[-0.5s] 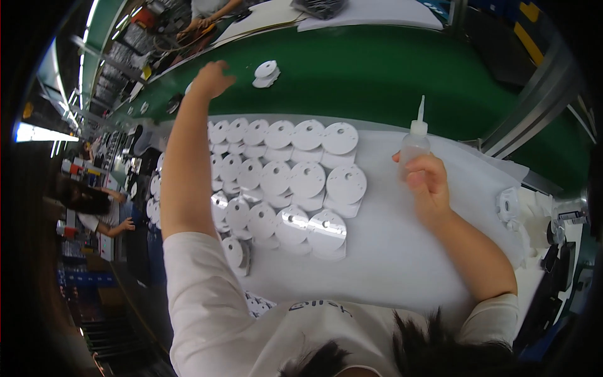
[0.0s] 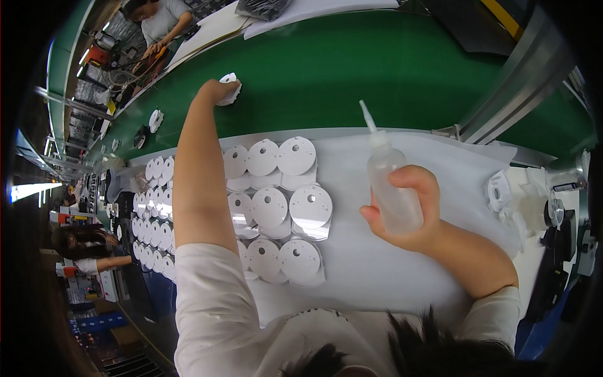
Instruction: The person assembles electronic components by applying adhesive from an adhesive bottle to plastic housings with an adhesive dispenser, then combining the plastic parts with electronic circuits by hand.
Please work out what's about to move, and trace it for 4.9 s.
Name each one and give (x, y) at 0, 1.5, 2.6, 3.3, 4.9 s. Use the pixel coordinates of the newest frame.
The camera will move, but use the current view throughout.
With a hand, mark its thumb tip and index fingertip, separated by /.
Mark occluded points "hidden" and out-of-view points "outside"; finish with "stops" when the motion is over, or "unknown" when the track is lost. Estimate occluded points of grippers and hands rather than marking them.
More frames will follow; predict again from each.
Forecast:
translucent adhesive squeeze bottle: (393, 184) (442, 312) (405, 349) (396, 352) hidden
white plastic housing with wires: (229, 89) (302, 262) (327, 270) (309, 264) (288, 258)
left hand: (239, 86)/(220, 92) (313, 270)/(284, 279) (330, 295)/(322, 308) (312, 275)/(292, 290) (301, 306)/(273, 230)
right hand: (366, 219)/(378, 180) (412, 347)/(438, 266) (375, 353)/(397, 350) (371, 353)/(389, 357) unknown

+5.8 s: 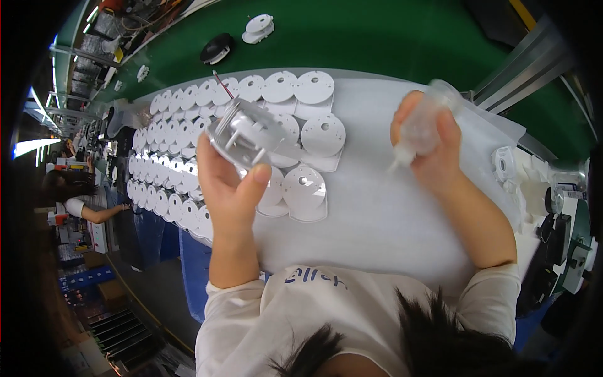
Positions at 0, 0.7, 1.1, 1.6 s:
translucent adhesive squeeze bottle: (424, 123) (405, 105) (402, 104) (442, 127)
white plastic housing with wires: (250, 135) (356, 35) stops
white plastic housing with wires: (258, 28) (258, 28) (282, 27) (276, 94)
left hand: (264, 167)/(230, 118) (333, 11)/(302, 13) (296, 26)/(274, 22) (300, 133)/(239, 61)
right hand: (452, 128)/(405, 123) (413, 85)/(388, 105) (413, 85)/(386, 107) (448, 128)/(411, 112)

